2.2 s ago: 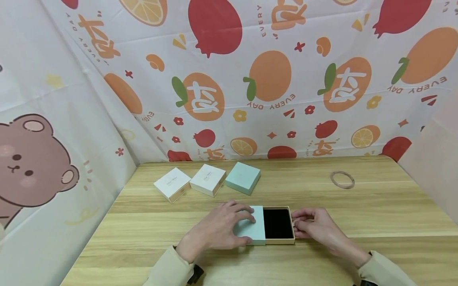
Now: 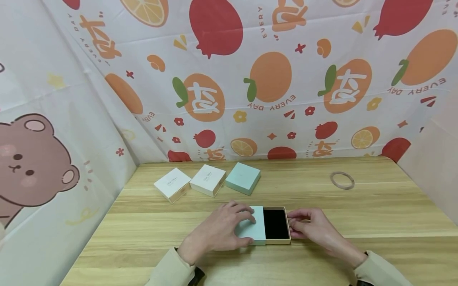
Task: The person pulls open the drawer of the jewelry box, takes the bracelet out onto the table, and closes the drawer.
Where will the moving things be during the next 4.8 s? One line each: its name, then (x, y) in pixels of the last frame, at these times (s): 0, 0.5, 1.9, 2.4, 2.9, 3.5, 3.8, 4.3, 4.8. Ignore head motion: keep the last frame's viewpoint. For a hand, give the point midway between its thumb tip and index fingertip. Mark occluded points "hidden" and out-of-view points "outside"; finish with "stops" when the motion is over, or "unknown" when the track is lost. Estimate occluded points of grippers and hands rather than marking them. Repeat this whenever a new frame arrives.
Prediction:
right hand: (277, 222) (277, 222) (273, 222) (272, 222) (271, 223) (268, 222) stops

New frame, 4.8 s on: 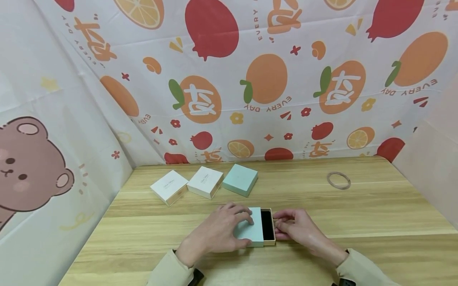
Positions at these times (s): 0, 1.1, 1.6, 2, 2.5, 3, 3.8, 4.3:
right hand: (263, 223) (260, 223) (259, 223) (259, 223) (257, 223) (255, 223) (251, 222) (251, 223)

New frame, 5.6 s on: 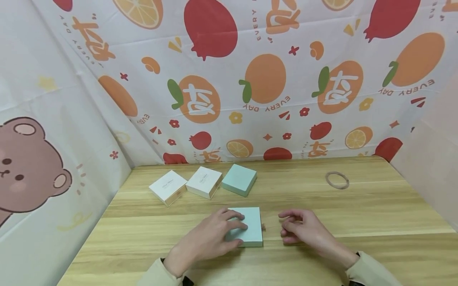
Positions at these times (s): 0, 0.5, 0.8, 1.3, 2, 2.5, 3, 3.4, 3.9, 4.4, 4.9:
mint green jewelry box: (246, 226) (258, 220) (268, 213) (284, 201) (299, 191) (301, 189) (307, 184) (310, 182) stops
left hand: (233, 237) (244, 229) (255, 222) (272, 209) (288, 196) (290, 195) (296, 190) (299, 187) (302, 185) (304, 185) (298, 178)
right hand: (269, 222) (289, 221) (298, 218) (310, 215) (320, 213) (322, 212) (321, 212) (321, 212) stops

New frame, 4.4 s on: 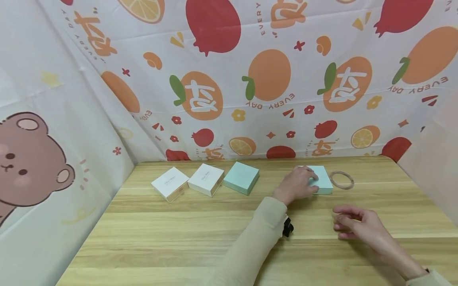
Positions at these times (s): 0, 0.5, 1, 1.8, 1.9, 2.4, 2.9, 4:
mint green jewelry box: (241, 178) (241, 178) (241, 178) (242, 176) (242, 176) (244, 176) (247, 180) (246, 210)
left hand: (307, 184) (301, 177) (253, 188) (237, 190) (237, 190) (239, 184) (238, 187) (231, 224)
right hand: (325, 216) (325, 217) (322, 216) (316, 218) (316, 217) (313, 217) (312, 218) (309, 218)

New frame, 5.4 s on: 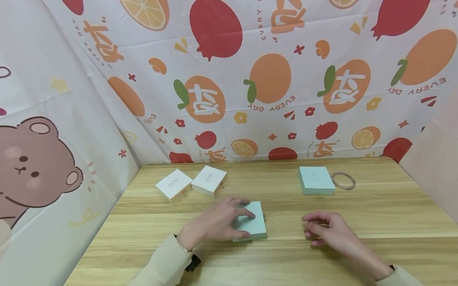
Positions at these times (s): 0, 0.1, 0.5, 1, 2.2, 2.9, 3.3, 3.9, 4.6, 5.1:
mint green jewelry box: (250, 221) (250, 223) (253, 230) (253, 230) (252, 230) (254, 230) (256, 230) stops
left hand: (239, 228) (240, 230) (244, 238) stops
right hand: (292, 225) (288, 225) (264, 227) (255, 225) (255, 229) (259, 229) (263, 229) (265, 230) (270, 230) (269, 225)

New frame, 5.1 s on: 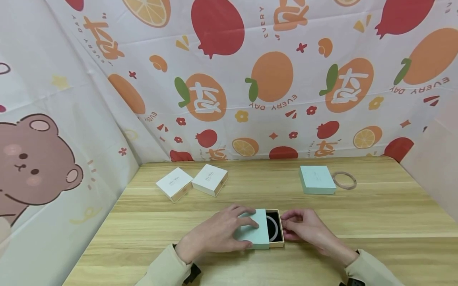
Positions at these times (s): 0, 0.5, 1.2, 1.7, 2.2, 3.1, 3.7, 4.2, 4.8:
right hand: (270, 224) (270, 222) (273, 223) (275, 224) (278, 223) (280, 223) (282, 223) stops

